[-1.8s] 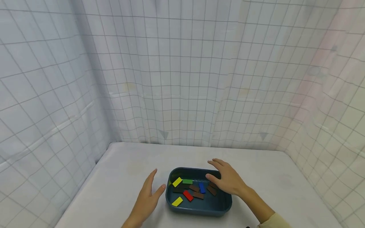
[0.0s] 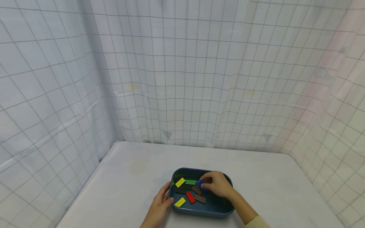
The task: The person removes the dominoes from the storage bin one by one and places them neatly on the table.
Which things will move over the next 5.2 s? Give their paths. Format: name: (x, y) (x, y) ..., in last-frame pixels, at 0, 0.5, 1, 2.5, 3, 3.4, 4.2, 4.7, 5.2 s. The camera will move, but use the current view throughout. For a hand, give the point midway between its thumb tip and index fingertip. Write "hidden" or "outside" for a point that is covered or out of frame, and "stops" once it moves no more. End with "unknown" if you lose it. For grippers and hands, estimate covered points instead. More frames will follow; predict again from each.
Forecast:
blue domino: (201, 184) (211, 175) (233, 172) (244, 181) stops
right hand: (194, 183) (203, 172) (224, 168) (236, 179) (236, 175) (232, 171) (207, 171) (194, 179) (190, 189)

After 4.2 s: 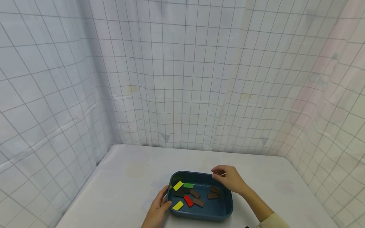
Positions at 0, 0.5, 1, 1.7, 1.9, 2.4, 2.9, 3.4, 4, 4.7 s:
brown domino: (194, 193) (194, 193) (194, 192) (194, 186) (195, 183) (204, 174) (227, 169) (242, 172) (249, 182) (251, 185)
right hand: (205, 173) (191, 182) (188, 192) (190, 187) (190, 184) (200, 175) (221, 170) (236, 173) (245, 182) (247, 187)

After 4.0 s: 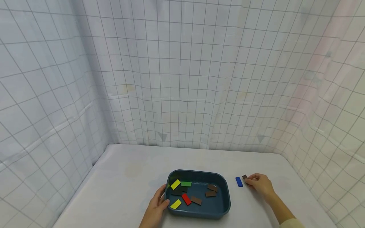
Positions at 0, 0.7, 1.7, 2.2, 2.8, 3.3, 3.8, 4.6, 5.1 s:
brown domino: (196, 200) (196, 200) (196, 200) (196, 200) (196, 200) (196, 200) (195, 197) (197, 182) (212, 173)
right hand: (242, 180) (244, 184) (234, 177) (221, 175) (198, 183) (187, 193) (188, 196) (190, 181) (205, 171)

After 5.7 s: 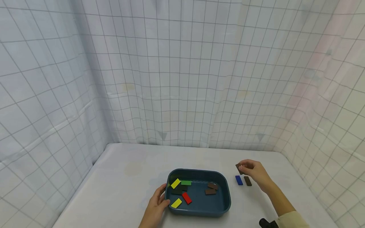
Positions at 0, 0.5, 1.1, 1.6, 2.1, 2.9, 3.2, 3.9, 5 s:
brown domino: (240, 168) (253, 174) (257, 181) stops
right hand: (233, 166) (246, 172) (250, 178) (251, 179) (249, 176) (232, 170) (223, 170) (203, 177) (199, 193)

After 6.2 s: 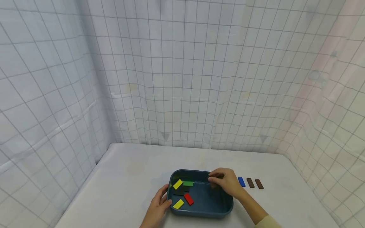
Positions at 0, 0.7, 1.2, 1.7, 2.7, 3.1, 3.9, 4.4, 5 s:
brown domino: (213, 183) (236, 175) (256, 175) (265, 181) (267, 184) stops
right hand: (203, 178) (228, 170) (247, 169) (256, 175) (259, 178) (260, 176) (243, 170) (230, 168) (214, 171)

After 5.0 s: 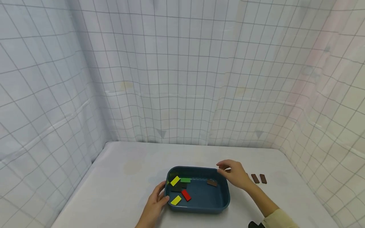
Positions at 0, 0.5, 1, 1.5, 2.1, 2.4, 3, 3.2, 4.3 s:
brown domino: (212, 182) (210, 180) (209, 182) (208, 182) (207, 178) (209, 177) (217, 175) (225, 177) (241, 191)
right hand: (211, 168) (199, 178) (200, 183) (200, 183) (198, 180) (198, 176) (210, 169) (218, 171) (233, 186)

